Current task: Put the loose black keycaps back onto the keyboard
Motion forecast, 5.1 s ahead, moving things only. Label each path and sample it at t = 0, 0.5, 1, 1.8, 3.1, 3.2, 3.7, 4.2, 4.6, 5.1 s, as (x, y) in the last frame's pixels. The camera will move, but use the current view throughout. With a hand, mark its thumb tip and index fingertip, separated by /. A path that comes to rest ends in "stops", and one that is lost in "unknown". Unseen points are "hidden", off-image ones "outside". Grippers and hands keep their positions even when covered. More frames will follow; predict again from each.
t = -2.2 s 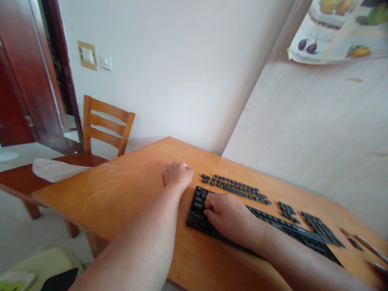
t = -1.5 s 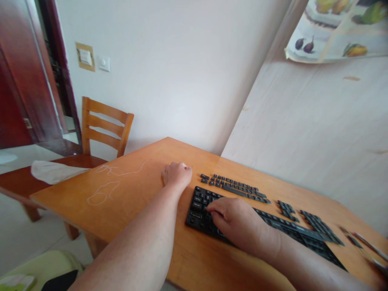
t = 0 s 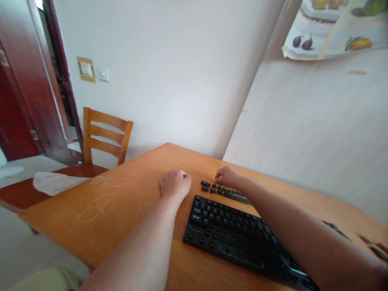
black keycap: (217, 179) (216, 181) (217, 197) (212, 223) (212, 222) (212, 222) (212, 222) (212, 222) (212, 222) hidden
left hand: (188, 177)/(186, 178) (188, 176)/(186, 179) (188, 177)/(186, 179) (187, 176)/(186, 178) (187, 176)/(186, 178) (187, 176)/(186, 178) (187, 174)/(183, 177) (183, 172)/(178, 175) (181, 172)/(176, 175) (186, 183)/(180, 180)
right hand: (217, 182)/(217, 182) (218, 182)/(217, 183) (221, 198)/(218, 199) (217, 227)/(220, 234) (228, 224)/(227, 231) (240, 227)/(235, 228) (359, 210)/(341, 210) outside (358, 226)/(377, 250) (353, 258)/(380, 289)

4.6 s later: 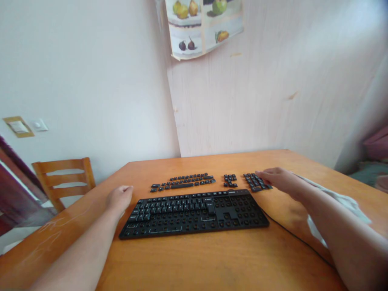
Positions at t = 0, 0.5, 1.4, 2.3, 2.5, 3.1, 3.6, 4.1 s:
black keyboard: (195, 212) (195, 212) (204, 213) stops
left hand: (133, 188)/(132, 192) (126, 197)/(127, 196) unknown
right hand: (255, 173)/(268, 184) (253, 196)/(270, 209) (249, 197)/(268, 212) (248, 197)/(267, 211) (248, 194)/(267, 211) (256, 202)/(266, 212) (255, 202)/(265, 212) (252, 200)/(263, 211)

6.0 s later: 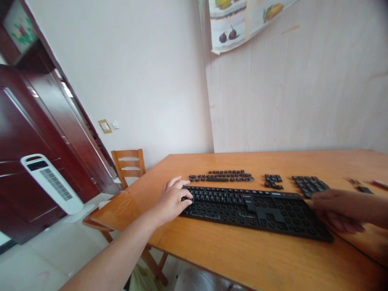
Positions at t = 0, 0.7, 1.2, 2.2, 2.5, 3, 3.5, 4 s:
left hand: (189, 202)/(191, 200) (191, 202)/(195, 204) (192, 202)/(196, 206) (188, 208)/(197, 205) (180, 204)/(193, 200) (181, 205)/(192, 205) (190, 188)/(195, 186) (205, 171)/(205, 170)

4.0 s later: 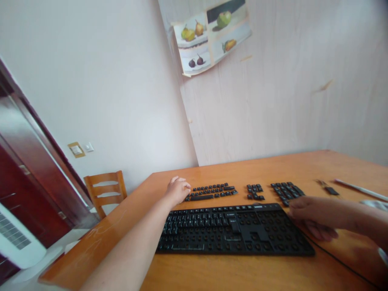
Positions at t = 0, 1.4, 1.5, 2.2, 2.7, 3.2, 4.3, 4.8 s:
black keycap: (194, 190) (189, 189) (187, 191) (181, 213) (180, 217) (181, 226) (180, 232) (179, 236)
left hand: (189, 190)/(190, 189) (188, 190)/(188, 189) (186, 193)/(186, 191) (179, 215)/(180, 213) (178, 220)/(179, 217) (179, 229)/(181, 227) (177, 233)/(184, 233) (176, 239)/(185, 234)
right hand: (289, 217)/(301, 225) (288, 217)/(302, 224) (287, 214)/(302, 224) (266, 242)/(250, 201) (266, 257)/(244, 204) (264, 254)/(246, 206) unknown

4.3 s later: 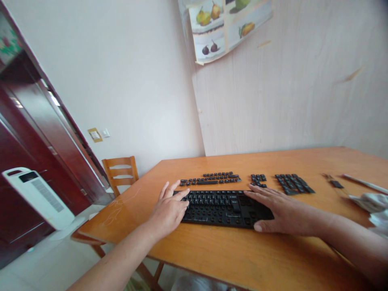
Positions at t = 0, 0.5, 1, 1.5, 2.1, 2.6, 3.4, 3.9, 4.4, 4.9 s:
black keycap: (205, 175) (205, 175) (205, 175) (205, 175) (205, 175) (202, 171) (190, 202) (193, 205) stops
left hand: (184, 207)/(190, 208) (183, 211)/(190, 208) (179, 209)/(187, 212) (196, 178)/(197, 177) (204, 176)/(203, 174) (202, 173)/(202, 173) (188, 204)/(189, 203) (190, 206)/(191, 206) (191, 207)/(195, 211) (185, 208)/(192, 210)

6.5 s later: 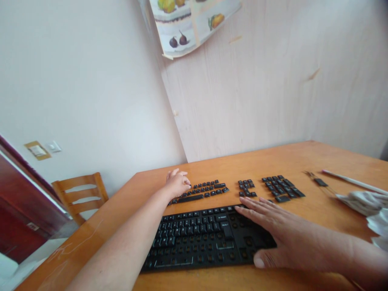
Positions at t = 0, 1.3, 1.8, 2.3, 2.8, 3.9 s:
black keycap: (190, 186) (178, 242) (177, 244) (177, 245) (177, 245) (173, 244)
left hand: (189, 187)/(189, 186) (174, 242)/(181, 241) (176, 244)/(182, 243) (175, 245)/(182, 244) (174, 254)/(185, 241) (167, 240)/(177, 236)

